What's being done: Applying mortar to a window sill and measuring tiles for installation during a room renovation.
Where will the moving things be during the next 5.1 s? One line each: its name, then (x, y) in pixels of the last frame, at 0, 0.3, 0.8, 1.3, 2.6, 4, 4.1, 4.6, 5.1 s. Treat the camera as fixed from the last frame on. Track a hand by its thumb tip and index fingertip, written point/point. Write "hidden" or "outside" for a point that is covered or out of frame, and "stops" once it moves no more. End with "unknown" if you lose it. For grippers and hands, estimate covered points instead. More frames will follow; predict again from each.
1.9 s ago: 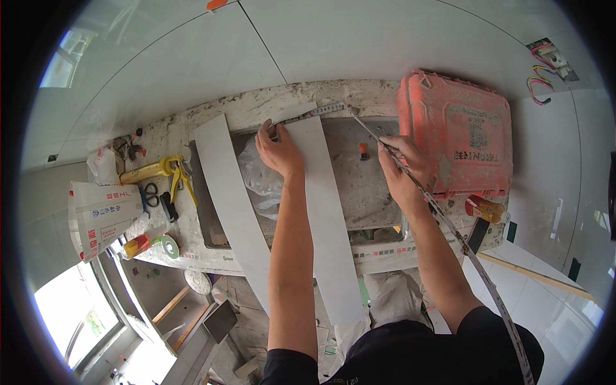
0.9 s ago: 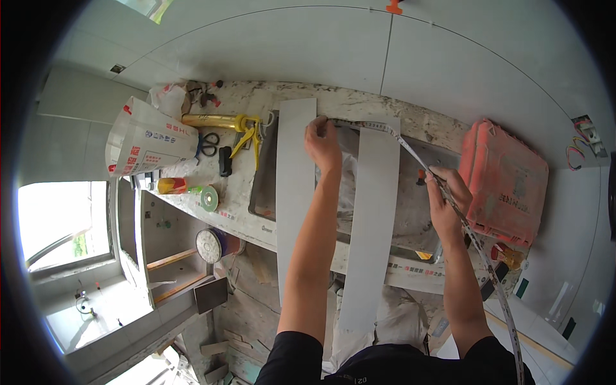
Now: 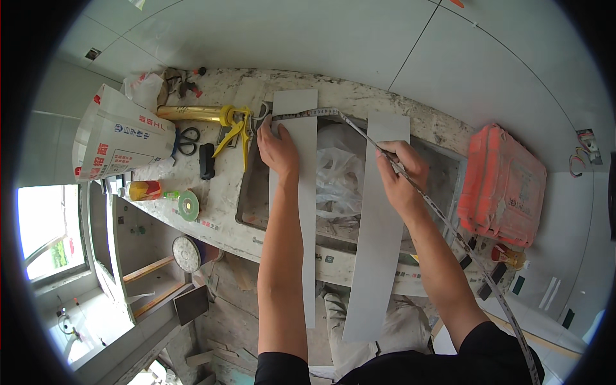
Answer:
metal measuring tape strip: (422, 194) (420, 190) (425, 199) (405, 350) outside (500, 245) (502, 243) (509, 235) (506, 240)
long light grey tile strip: (304, 197) (304, 197) (304, 197) (304, 197) (304, 197) (293, 235) (298, 231) (294, 230) (299, 286)
left hand: (281, 125)/(270, 115) (280, 124)/(270, 114) (281, 125)/(271, 116) (278, 291)/(272, 282) (286, 318)/(277, 308) (321, 294)/(284, 276) (323, 289)/(285, 270) (310, 286)/(274, 267) (328, 336)/(289, 322)
right hand: (381, 153)/(384, 147) (381, 152)/(384, 146) (382, 157)/(386, 151) (395, 331)/(397, 329) (359, 363)/(362, 362) (501, 240)/(494, 234) (501, 237)/(494, 232) (480, 232)/(471, 226) (317, 280)/(309, 270)

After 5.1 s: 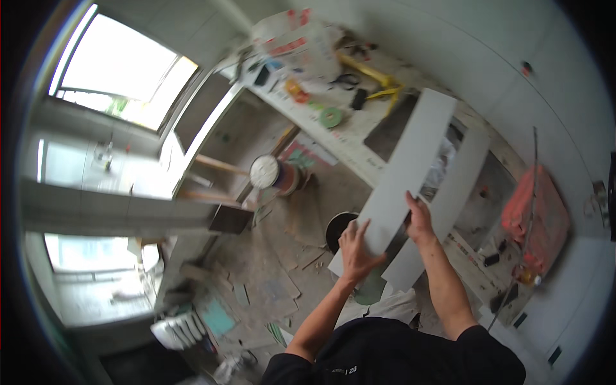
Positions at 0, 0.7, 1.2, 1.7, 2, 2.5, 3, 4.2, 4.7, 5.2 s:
long light grey tile strip: (399, 183) (209, 228) (194, 238) (140, 159) (137, 124) (152, 105) (154, 104) (161, 99) stops
left hand: (380, 254)/(366, 220) (215, 283)/(215, 266) (194, 238)/(198, 235) (143, 148)/(144, 148) (142, 112)/(143, 113) (156, 97)/(158, 98) stops
right hand: (404, 195)/(397, 192) (220, 260)/(227, 255) (190, 224)/(196, 217) (193, 130)/(198, 129) (234, 148)/(237, 150) (223, 170)/(224, 172) (199, 115)/(201, 116) (190, 78)/(188, 81) stops

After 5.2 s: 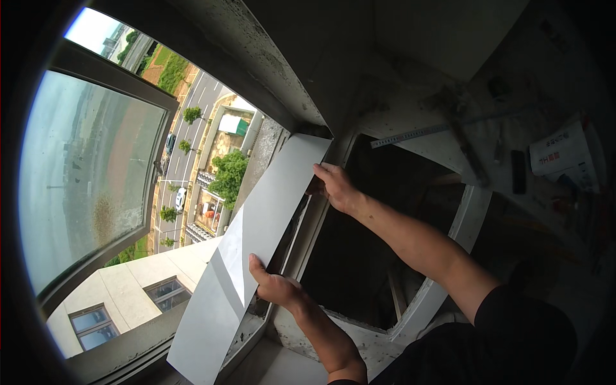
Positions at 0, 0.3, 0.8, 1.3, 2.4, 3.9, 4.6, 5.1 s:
long light grey tile strip: (245, 245) (246, 246) (246, 247) (248, 248) (249, 244) (466, 279) (540, 342) (519, 375)
left hand: (248, 257)/(254, 247) (249, 258)/(254, 249) (250, 259)/(255, 249) (251, 260)/(258, 250) (253, 257)/(255, 247) (380, 306)/(376, 286) (547, 354)/(549, 340) (524, 368)/(519, 366)
right hand: (314, 165)/(303, 171) (313, 166)/(303, 171) (314, 166)/(304, 171) (314, 166)/(305, 171) (314, 163)/(305, 167) (509, 278)/(500, 278) (507, 364)/(505, 357) outside/(505, 384)

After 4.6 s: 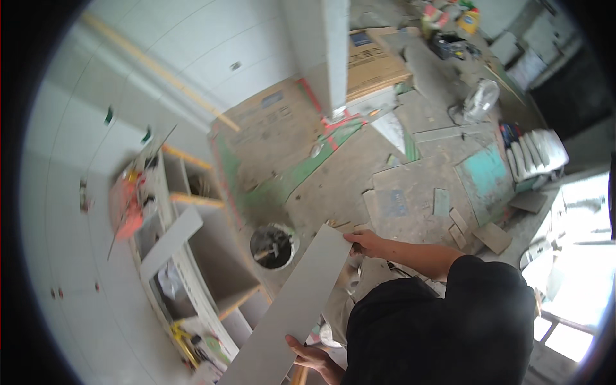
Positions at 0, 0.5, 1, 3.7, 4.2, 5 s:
long light grey tile strip: (289, 313) (333, 182) (430, 109) outside outside outside
left hand: (287, 337)/(278, 331) (320, 203)/(325, 200) (414, 123)/(414, 130) outside outside outside
right hand: (343, 234)/(341, 242) (379, 177)/(364, 182) (444, 114)/(438, 114) outside outside outside

